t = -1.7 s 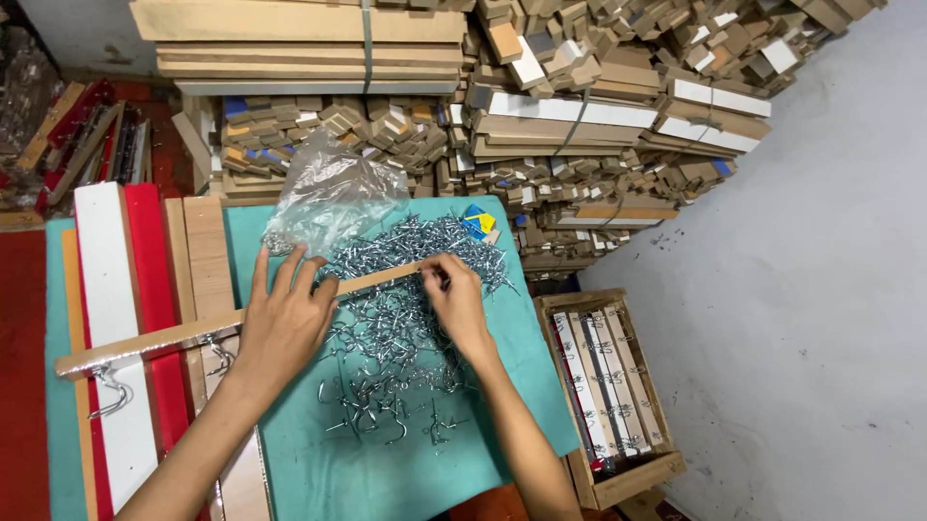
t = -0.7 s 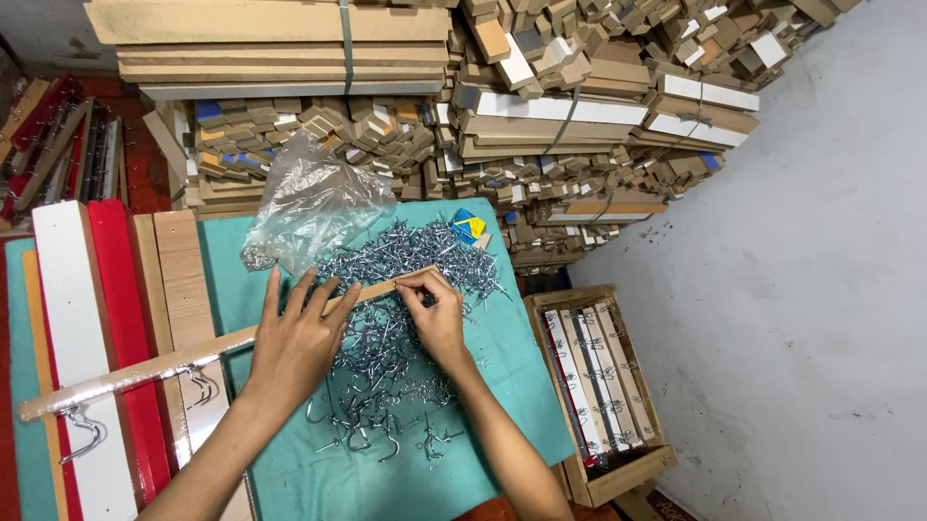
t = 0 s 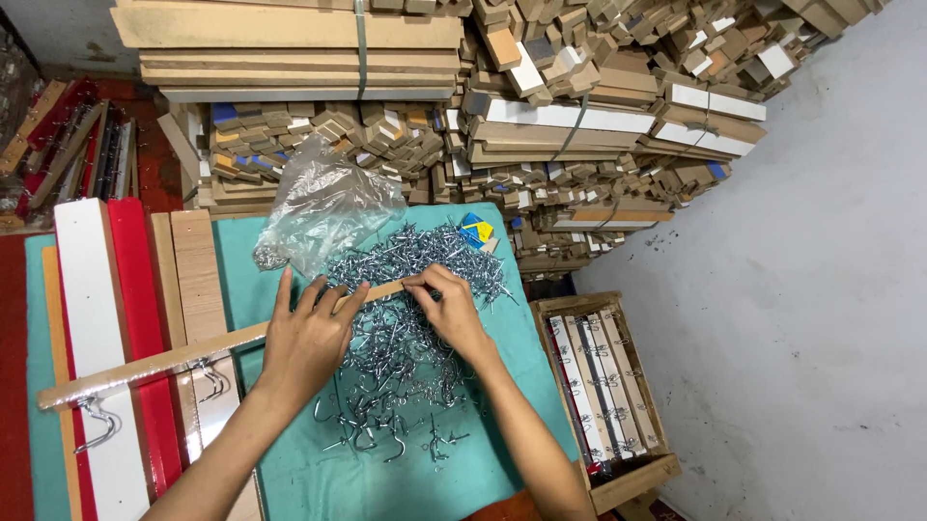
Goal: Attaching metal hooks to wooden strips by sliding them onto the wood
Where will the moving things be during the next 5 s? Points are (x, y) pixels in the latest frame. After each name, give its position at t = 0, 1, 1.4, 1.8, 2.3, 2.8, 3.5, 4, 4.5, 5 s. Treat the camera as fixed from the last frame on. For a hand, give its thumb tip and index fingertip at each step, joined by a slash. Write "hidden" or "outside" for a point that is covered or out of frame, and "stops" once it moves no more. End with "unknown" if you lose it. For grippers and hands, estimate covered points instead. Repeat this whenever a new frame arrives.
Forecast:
left hand: (347, 318)/(365, 289) (348, 321)/(364, 290) (349, 319)/(366, 289) (350, 316)/(367, 289) (350, 317)/(366, 290) (346, 315)/(365, 286) (345, 315)/(362, 289) (346, 315)/(363, 289) (348, 312)/(366, 286) (373, 309)/(336, 300)
right hand: (410, 288)/(405, 290) (412, 287)/(401, 280) (402, 284)/(399, 282) (400, 287)/(401, 288) (410, 279)/(403, 265) (406, 284)/(400, 276) (400, 285)/(401, 286) (409, 283)/(397, 277) stops

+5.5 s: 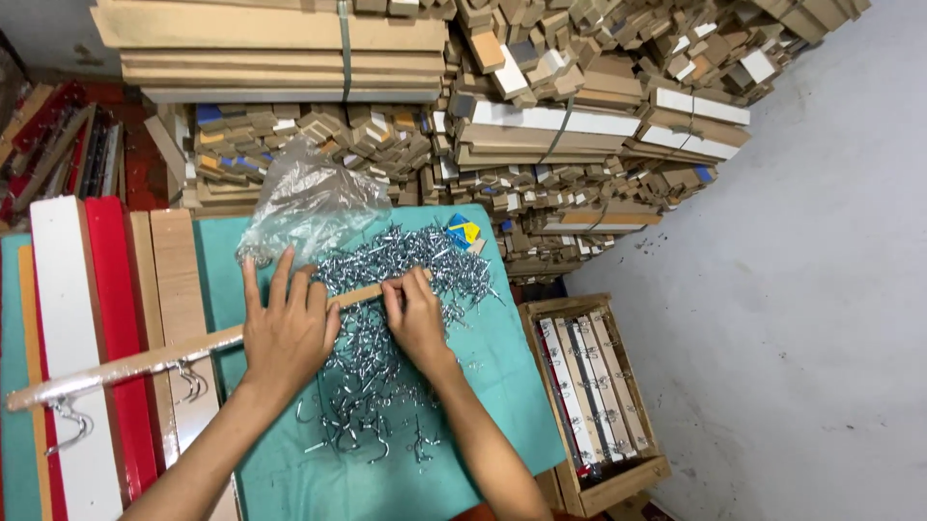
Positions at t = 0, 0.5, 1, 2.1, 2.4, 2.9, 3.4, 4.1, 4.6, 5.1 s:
left hand: (340, 301)/(317, 299) (337, 307)/(315, 300) (338, 304)/(318, 296) (337, 307)/(316, 297) (338, 310)/(316, 301) (336, 309)/(316, 299) (337, 310)/(315, 299) (336, 313)/(316, 299) (336, 311)/(336, 294) (336, 310)/(337, 295)
right hand: (386, 286)/(389, 288) (394, 288)/(381, 283) (388, 286)/(390, 287) (386, 289)/(386, 286) (387, 290)/(393, 288) (397, 293)/(391, 288) (402, 298)/(402, 300) (400, 286)/(392, 289) (392, 288)/(388, 287) (389, 287)/(395, 304)

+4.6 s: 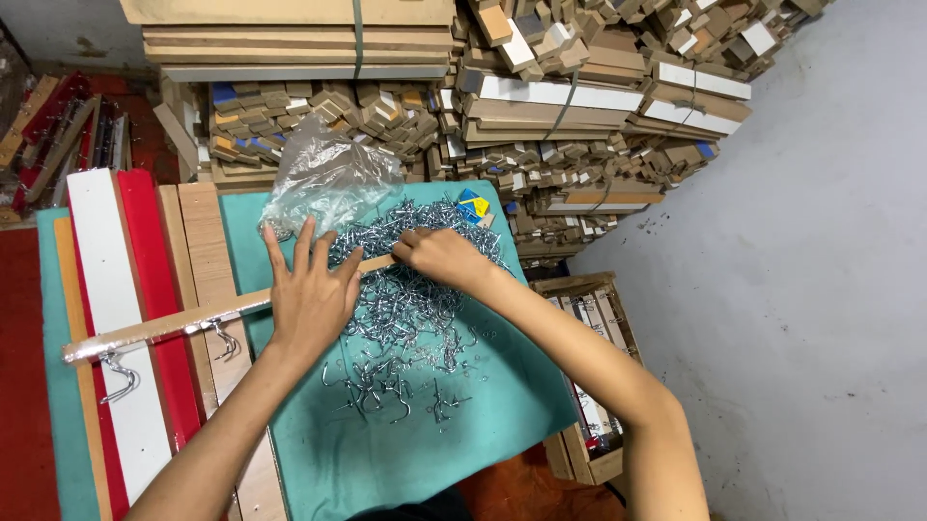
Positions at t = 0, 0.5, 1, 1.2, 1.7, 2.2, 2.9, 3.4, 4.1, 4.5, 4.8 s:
long thin wooden strip with hooks: (253, 300) (258, 301) (256, 301) (261, 298) (271, 294) (329, 269) (381, 268) (378, 273) (385, 270) (389, 265) (393, 263)
left hand: (360, 271)/(359, 257) (361, 271)/(361, 257) (361, 273)/(361, 262) (365, 272)/(363, 259) (308, 295)/(278, 280) (336, 279)/(313, 264) (327, 296)/(302, 320) (319, 316)/(311, 314) (325, 340)/(327, 306) (342, 341)/(359, 303) (332, 347)/(340, 330)
right hand: (410, 253)/(407, 253) (406, 254)/(412, 271) (415, 254)/(413, 254) (422, 255)/(416, 258) (375, 286)/(371, 248) (394, 252)/(394, 225) (411, 258)/(406, 240) (385, 287)/(368, 264) (391, 279)/(376, 263) (387, 330)/(381, 331) (377, 345)/(382, 343)

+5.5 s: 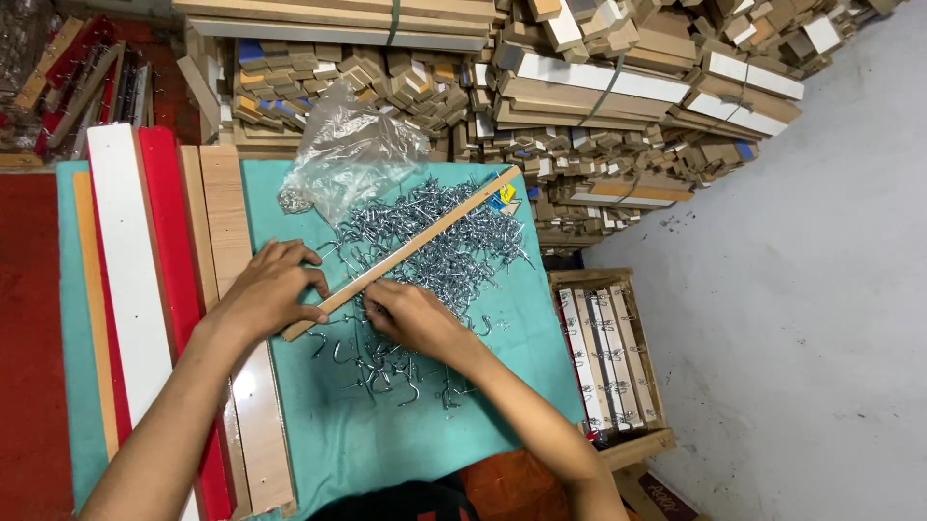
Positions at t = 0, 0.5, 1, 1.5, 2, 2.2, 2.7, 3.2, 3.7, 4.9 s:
right hand: (370, 314)/(370, 314) (343, 300)/(347, 300) (343, 301)/(350, 299) (345, 300)/(352, 298) (338, 299)/(347, 296) (327, 299)/(328, 301) (332, 292)/(344, 300) (333, 297)/(343, 300) (331, 293)/(333, 299) (334, 303)/(331, 305)

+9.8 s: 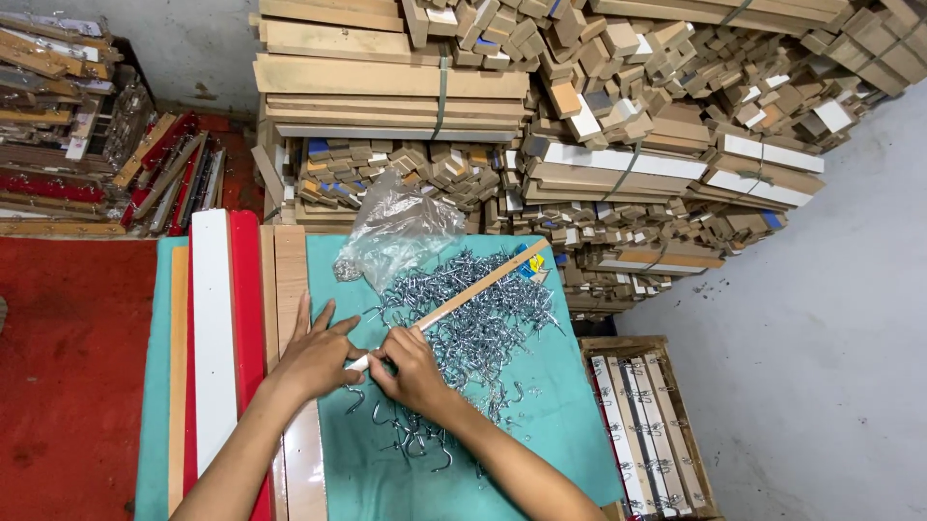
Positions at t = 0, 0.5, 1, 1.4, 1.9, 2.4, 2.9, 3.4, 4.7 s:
right hand: (368, 357)/(380, 361) (375, 357)/(371, 359) (372, 358)/(378, 358) (375, 356)/(372, 359) (372, 359)/(380, 358) (379, 356)/(370, 361) (370, 360)/(374, 358) (343, 412)/(368, 391) (451, 342)/(474, 330)

